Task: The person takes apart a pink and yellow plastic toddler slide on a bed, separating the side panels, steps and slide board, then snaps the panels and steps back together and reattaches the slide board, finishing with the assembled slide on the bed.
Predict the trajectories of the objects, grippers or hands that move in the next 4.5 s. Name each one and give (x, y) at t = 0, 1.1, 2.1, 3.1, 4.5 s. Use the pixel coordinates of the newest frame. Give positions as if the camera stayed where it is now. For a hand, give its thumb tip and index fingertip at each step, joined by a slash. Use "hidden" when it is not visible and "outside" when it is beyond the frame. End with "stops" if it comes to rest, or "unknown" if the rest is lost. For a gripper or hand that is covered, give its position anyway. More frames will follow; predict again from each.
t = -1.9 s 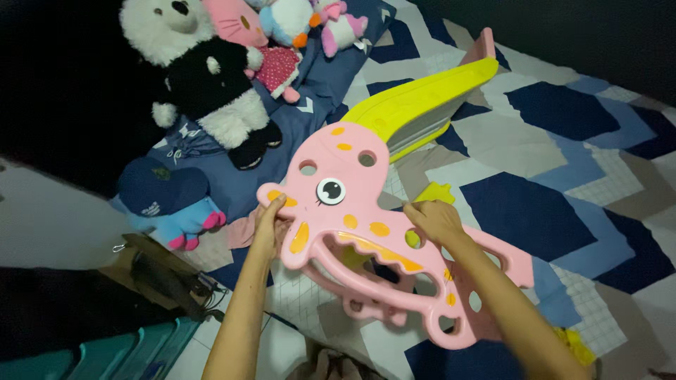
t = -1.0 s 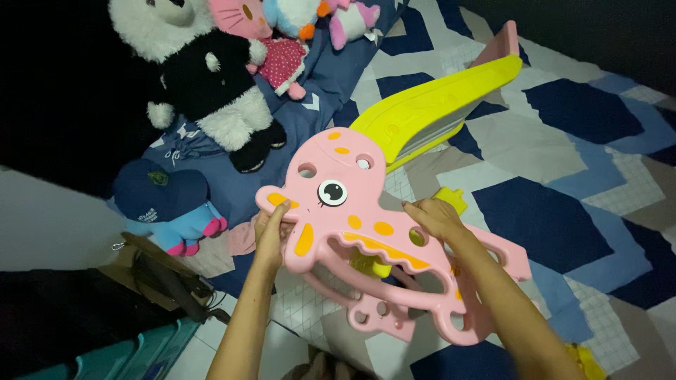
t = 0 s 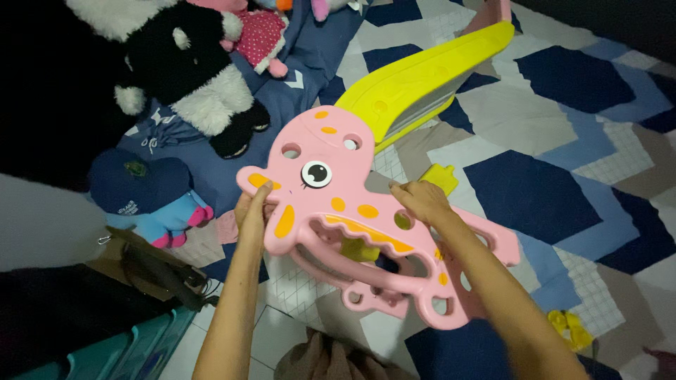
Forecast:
pink giraffe-shaped side panel: (360, 216) (344, 220) (351, 225) (367, 245) (367, 245)
yellow plastic step: (436, 183) (436, 183) (436, 183) (436, 183) (495, 224)
left hand: (268, 186)/(270, 182) (316, 263)/(309, 253) (381, 235)/(365, 201) (539, 296)/(534, 278) (483, 248)/(456, 209)
right hand: (393, 188)/(398, 194) (379, 194)/(385, 204) (422, 211)/(430, 209) (541, 287)/(530, 288) (491, 240)/(486, 232)

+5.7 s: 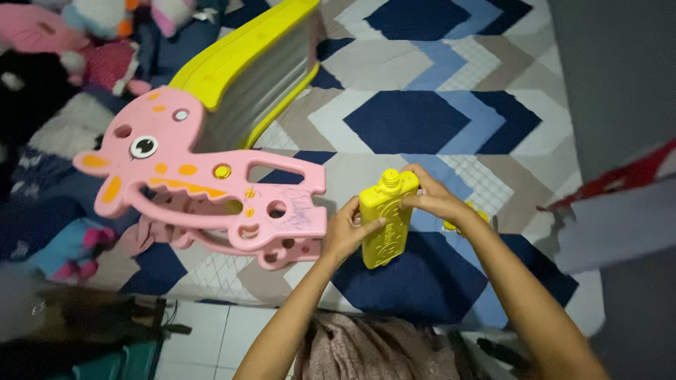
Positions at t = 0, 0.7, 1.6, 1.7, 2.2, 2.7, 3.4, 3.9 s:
yellow plastic step: (386, 220) (350, 226) (295, 246) (287, 246) (279, 248) (277, 251) (272, 253) hidden
left hand: (383, 221)/(375, 206) (280, 250)/(265, 204) (269, 247)/(263, 202) (269, 246)/(263, 201) (271, 249)/(266, 204) (270, 247)/(264, 204) (272, 254)/(264, 204) (278, 247)/(262, 207)
right hand: (402, 203)/(399, 175) (373, 224)/(373, 218) (317, 247)/(324, 233) (303, 241)/(311, 223) (293, 239)/(297, 227) (345, 210)/(336, 216) (281, 243)/(292, 227) (350, 223)/(348, 221)

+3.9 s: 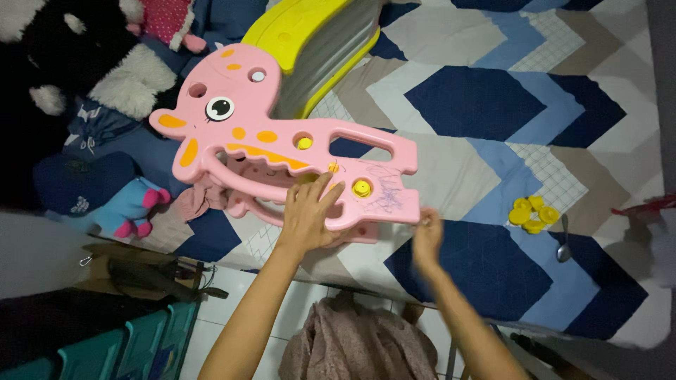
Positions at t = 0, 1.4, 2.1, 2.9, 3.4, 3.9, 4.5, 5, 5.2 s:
pink giraffe-shaped side panel: (270, 142) (259, 134) (256, 133) (262, 133) (294, 160) (266, 165) (241, 186) stops
round yellow screw cap: (533, 226) (533, 226) (533, 226) (533, 226) (533, 226) (533, 226) (533, 226) (512, 247) (514, 246)
left hand: (352, 229)/(341, 184) (349, 207)/(333, 204) (319, 229)/(284, 232) (312, 164)/(283, 147) (304, 155)/(270, 124) (358, 148)/(341, 120) (518, 232)/(519, 211) (491, 242)/(486, 227) (484, 243)/(477, 230)
right hand: (418, 208)/(415, 206) (368, 213)/(344, 155) (360, 214)/(339, 157) (344, 171)/(343, 141) (331, 142)/(338, 123) (424, 154)/(431, 143) (553, 250)/(554, 247) (512, 236)/(515, 239) (516, 237)/(515, 235)

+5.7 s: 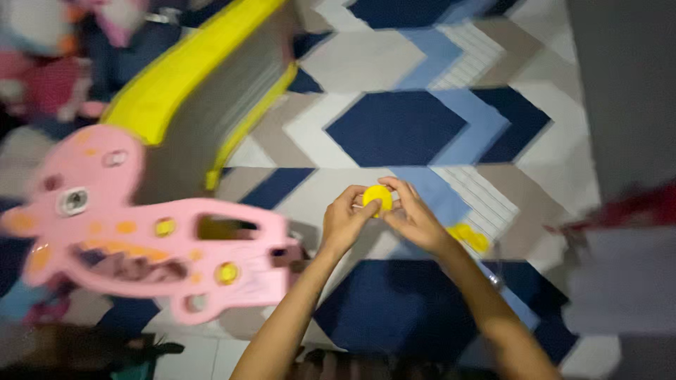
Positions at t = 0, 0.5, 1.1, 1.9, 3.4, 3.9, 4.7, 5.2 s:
pink giraffe-shaped side panel: (129, 232) (195, 216) (224, 225) (226, 226) (220, 226) (217, 226) (209, 223) (211, 228)
round yellow screw cap: (377, 199) (185, 141) (143, 143) (148, 149) (121, 147) (113, 147) (102, 146) (101, 148)
left hand: (379, 202)/(371, 194) (147, 172)/(128, 155) (164, 187)/(124, 155) (173, 188)/(132, 156) (173, 190)/(132, 156) (175, 189)/(133, 157) (170, 186)/(127, 155) (173, 191)/(132, 159)
right hand: (382, 213)/(379, 180) (188, 162)/(191, 125) (164, 162)/(153, 134) (163, 152)/(178, 136) (154, 164)/(164, 139) (158, 164)/(162, 141) (159, 162)/(161, 137) (150, 154)/(172, 139)

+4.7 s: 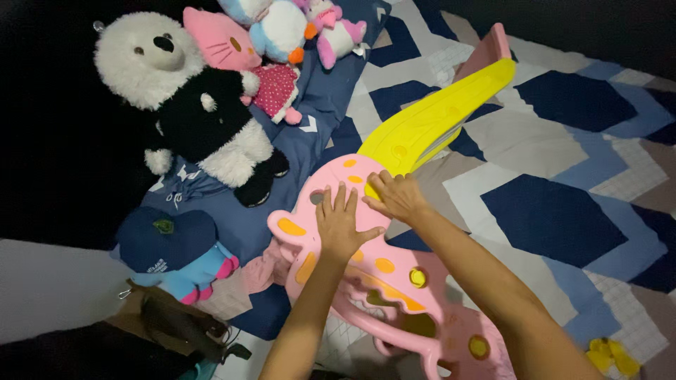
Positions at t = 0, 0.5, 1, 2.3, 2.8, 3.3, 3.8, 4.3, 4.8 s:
pink giraffe-shaped side panel: (384, 269) (384, 274) (371, 271) hidden (347, 264) (347, 264) (365, 249) (370, 249) (372, 252)
round yellow screw cap: (626, 364) (626, 364) (626, 364) outside (607, 343) (507, 270) (401, 247) (402, 249) (406, 250)
left hand: (382, 230)/(353, 190) (379, 235)/(353, 194) (414, 237)/(400, 204) (577, 377)/(564, 357) (648, 376)/(630, 332) (532, 282)/(512, 268) (385, 290)/(361, 248) (403, 295)/(379, 249) (403, 295)/(380, 250)
right hand: (365, 200)/(374, 178) (359, 190)/(377, 180) (490, 256)/(498, 263) outside (638, 350)/(616, 342) (553, 322)/(549, 273) (407, 278)/(406, 240) (412, 278)/(398, 244) (406, 283)/(416, 248)

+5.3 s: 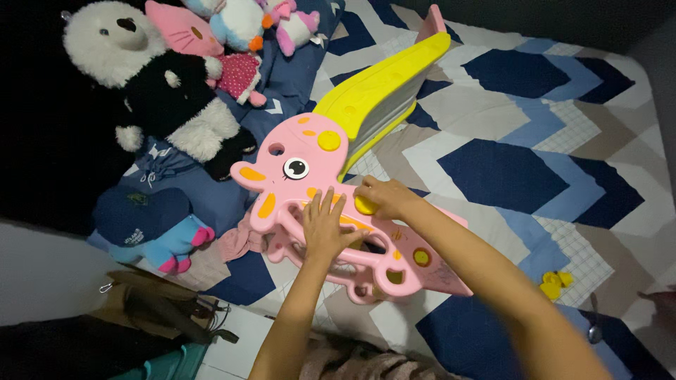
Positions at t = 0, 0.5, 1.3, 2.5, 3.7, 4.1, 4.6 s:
right hand: (376, 220)/(357, 196) (378, 221)/(359, 200) (355, 206)/(375, 189) (357, 210)/(382, 192) (359, 206)/(379, 191) (357, 217)/(371, 197) (354, 211)/(372, 196)

